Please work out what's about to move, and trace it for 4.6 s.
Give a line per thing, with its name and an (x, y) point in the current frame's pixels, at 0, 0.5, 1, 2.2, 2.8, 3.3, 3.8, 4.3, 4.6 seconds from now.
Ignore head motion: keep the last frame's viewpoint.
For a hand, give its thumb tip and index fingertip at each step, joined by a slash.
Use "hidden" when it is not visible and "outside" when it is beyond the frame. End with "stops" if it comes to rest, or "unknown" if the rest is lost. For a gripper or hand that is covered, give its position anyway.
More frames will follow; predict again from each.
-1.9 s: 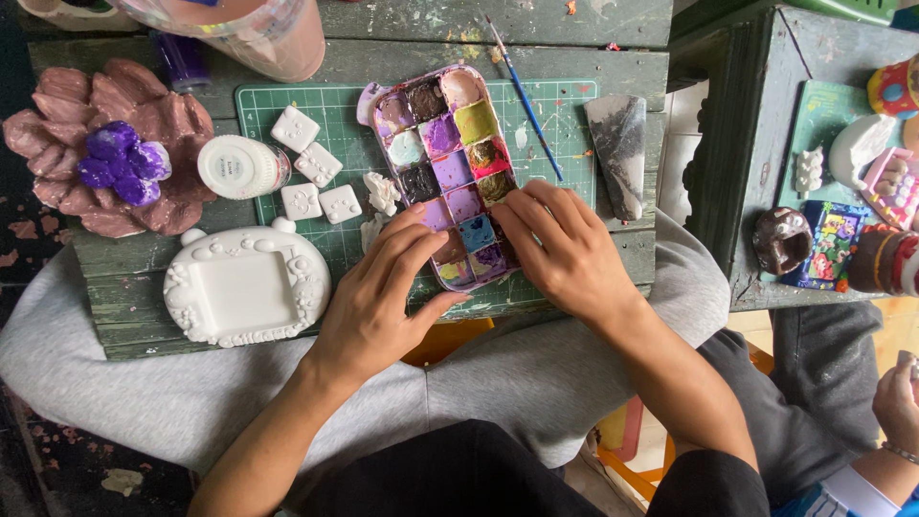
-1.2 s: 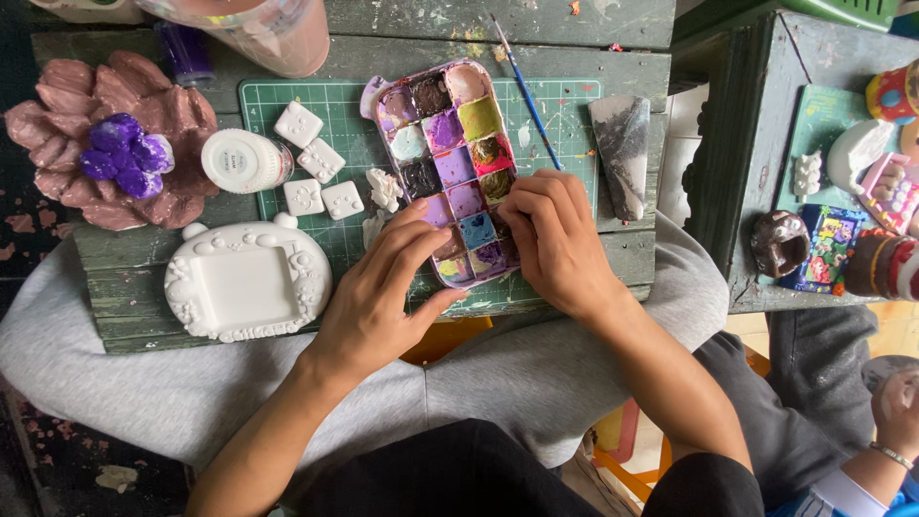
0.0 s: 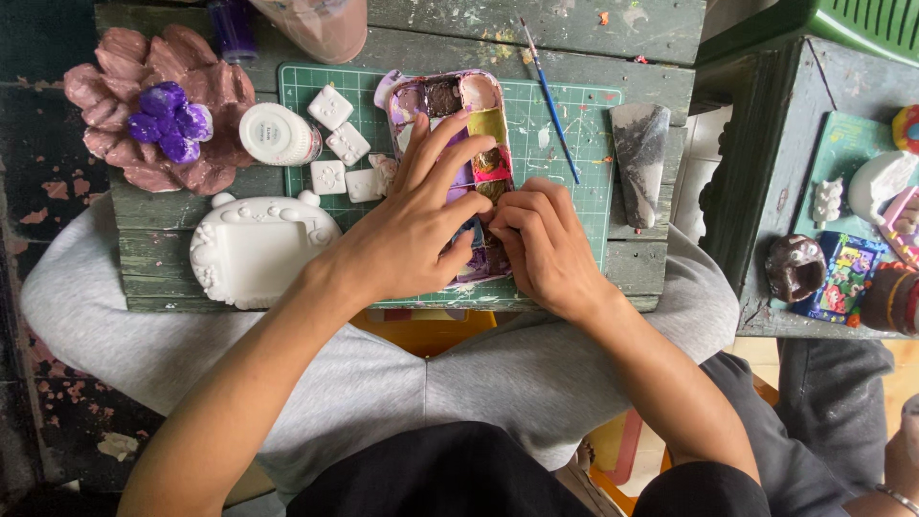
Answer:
left hand: (470, 238)/(475, 215) (463, 226)/(465, 213) (465, 251)/(456, 227) (504, 279)/(470, 222) (495, 240)/(485, 228) (499, 226)/(486, 216) (489, 251)/(482, 244) (479, 268)/(484, 256) (486, 293)/(481, 245)
right hand: (498, 226)/(499, 213) (497, 229)/(500, 214) (495, 232)/(495, 215) (507, 263)/(496, 238) (514, 277)/(501, 249) (542, 229)/(523, 205) (522, 238)/(510, 208) (522, 274)/(495, 229) (504, 268)/(501, 244)

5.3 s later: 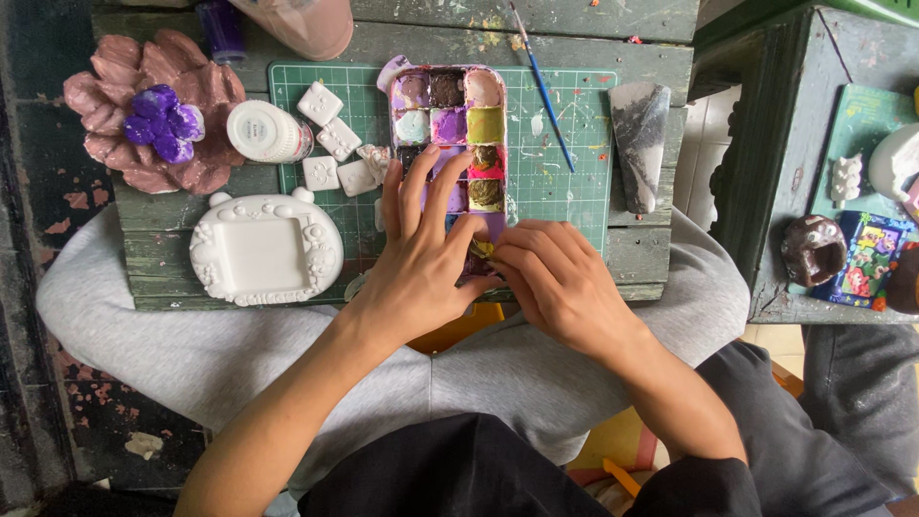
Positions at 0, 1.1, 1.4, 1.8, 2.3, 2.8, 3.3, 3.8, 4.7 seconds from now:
purple paint palette tray: (448, 174) (446, 172) (445, 171) (444, 168) (444, 168) (446, 170) (444, 169) (441, 166) (441, 157)
yellow and blue dried paint clump: (482, 248) (480, 258) (481, 257) (481, 259) (479, 264) (477, 262) (483, 241) (467, 229) (495, 186)
left hand: (496, 284)/(472, 236) (475, 281)/(483, 226) (465, 273)/(470, 235) (458, 274)/(477, 227) (457, 269)/(466, 242) (491, 289)/(488, 225) (491, 292)/(485, 198) (478, 275)/(410, 177) (479, 267)/(385, 172)
right hand: (500, 274)/(501, 250) (507, 302)/(489, 272) (500, 298)/(487, 271) (496, 301)/(483, 272) (503, 301)/(487, 278) (513, 277)/(504, 254) (507, 257)/(514, 244) (492, 247)/(492, 235) (512, 199)/(516, 177)

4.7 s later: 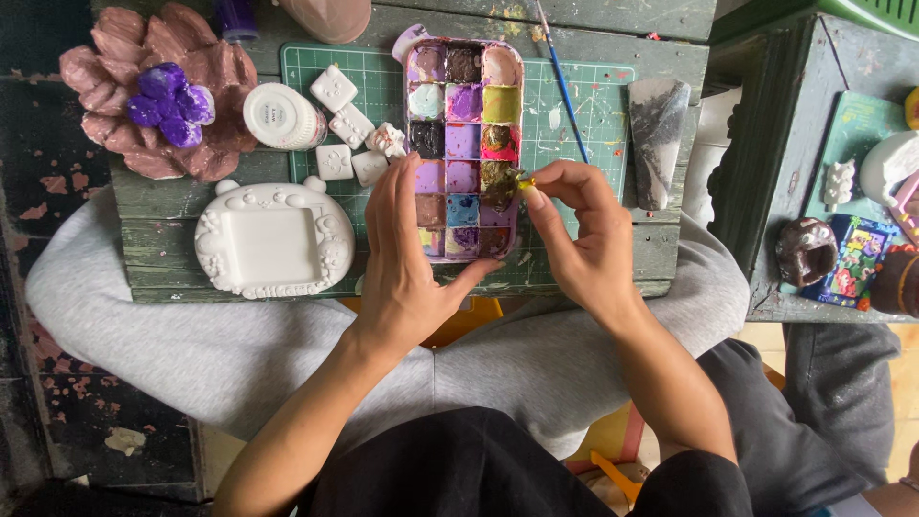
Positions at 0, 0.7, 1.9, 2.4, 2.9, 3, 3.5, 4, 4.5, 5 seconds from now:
purple paint palette tray: (462, 152) (461, 151) (459, 160) (455, 161) (455, 159) (455, 159) (454, 161) (454, 158) (457, 158) (447, 166)
yellow and blue dried paint clump: (514, 184) (483, 240) (462, 259) (461, 255) (464, 260) (463, 258) (464, 259) (462, 254) (465, 256) (457, 260)
left hand: (494, 264)/(409, 167) (457, 221)/(470, 197) (453, 212)/(448, 200) (449, 223)/(437, 210) (461, 225)/(449, 215) (459, 225)/(449, 213) (447, 232)/(441, 204) (456, 225)/(452, 204) (452, 205)/(450, 185) (424, 220)/(427, 208)
right hand: (532, 197)/(536, 175) (480, 259)/(506, 253) (488, 268)/(494, 231) (489, 273)/(491, 232) (487, 270)/(489, 231) (487, 272)/(490, 230) (489, 273)/(488, 231) (488, 269)/(489, 229) (494, 270)/(495, 227) (500, 276)/(492, 235)

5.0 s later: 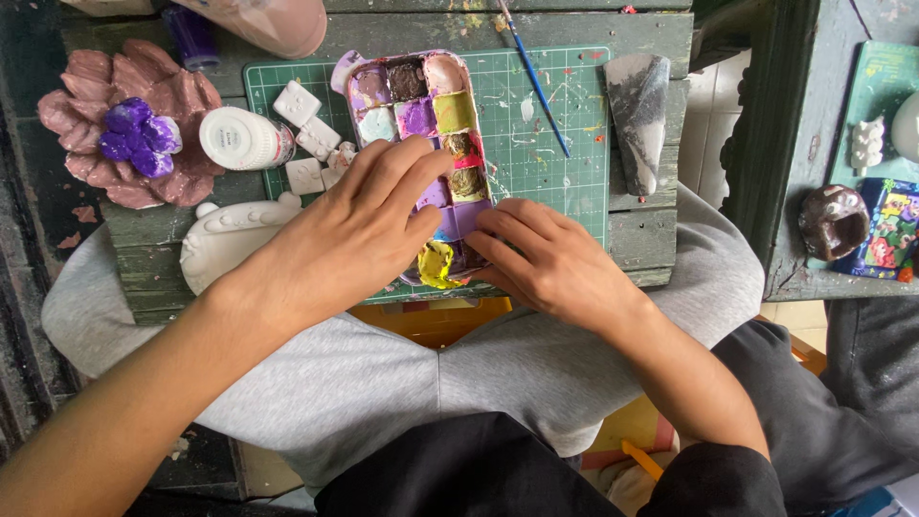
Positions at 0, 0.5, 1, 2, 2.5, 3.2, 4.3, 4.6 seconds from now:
left hand: (398, 225)/(399, 213) (403, 208)/(417, 192) (416, 228)/(406, 220) (385, 256)/(412, 239) (391, 261)/(407, 247) (401, 257)/(405, 241) (411, 269)/(410, 255) (409, 266)/(404, 251)
right hand: (487, 275)/(473, 233) (485, 278)/(470, 234) (480, 279)/(470, 231) (482, 282)/(469, 237) (480, 284)/(468, 239) (460, 248)/(446, 223) (442, 248)/(429, 223) (441, 248)/(428, 225)

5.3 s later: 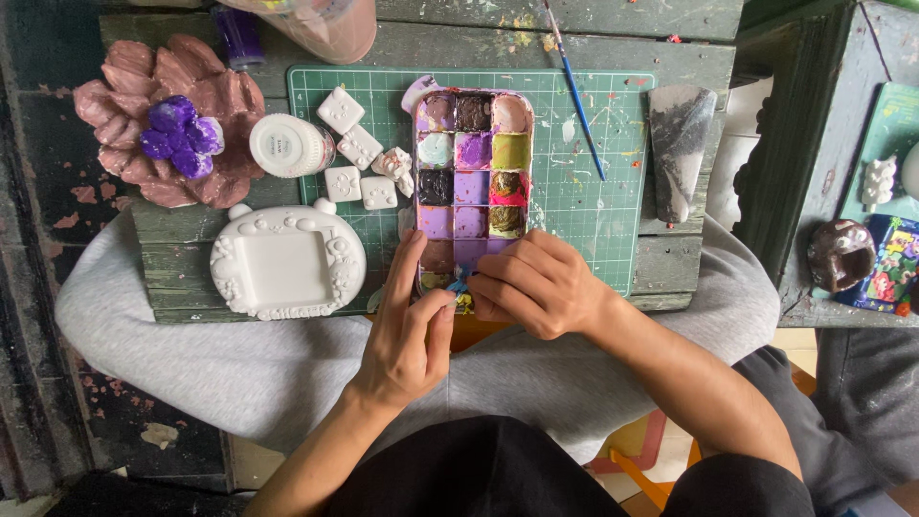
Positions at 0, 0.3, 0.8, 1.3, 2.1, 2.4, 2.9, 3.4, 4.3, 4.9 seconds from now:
yellow and blue dried paint clump: (459, 294) (460, 297) (467, 300) (471, 295) (465, 290) (463, 288) (461, 283) (463, 264) (609, 277) hidden
left hand: (449, 302)/(443, 289) (455, 325)/(434, 300) (471, 320)/(430, 296) (473, 317)/(429, 294) (471, 314)/(425, 296) stops
right hand: (476, 290)/(475, 275) (487, 300)/(479, 293) (484, 316)/(483, 301) (507, 291)/(497, 285) (488, 295)/(485, 275) (478, 288)/(479, 261) (480, 282)/(482, 262) (487, 275)/(493, 257) (672, 295)/(672, 281) (677, 212)/(637, 230)

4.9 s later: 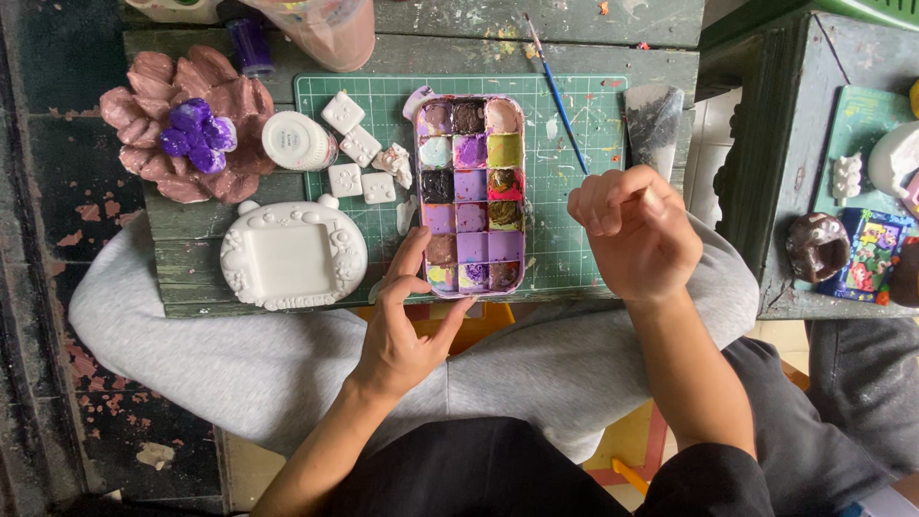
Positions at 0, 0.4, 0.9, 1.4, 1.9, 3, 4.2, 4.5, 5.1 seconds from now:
left hand: (469, 299)/(426, 281) (474, 305)/(430, 277) (491, 305)/(426, 241) (519, 295)/(444, 208) (522, 298)/(439, 207) (523, 295)/(437, 204) (519, 290)/(443, 205) stops
right hand: (653, 198)/(618, 216) (533, 213)/(536, 204) (507, 227)/(500, 204) (490, 229)/(492, 203) (487, 223)/(488, 198) (506, 240)/(493, 214) (509, 243)/(493, 218) (517, 250)/(493, 233) (506, 245)/(491, 219)

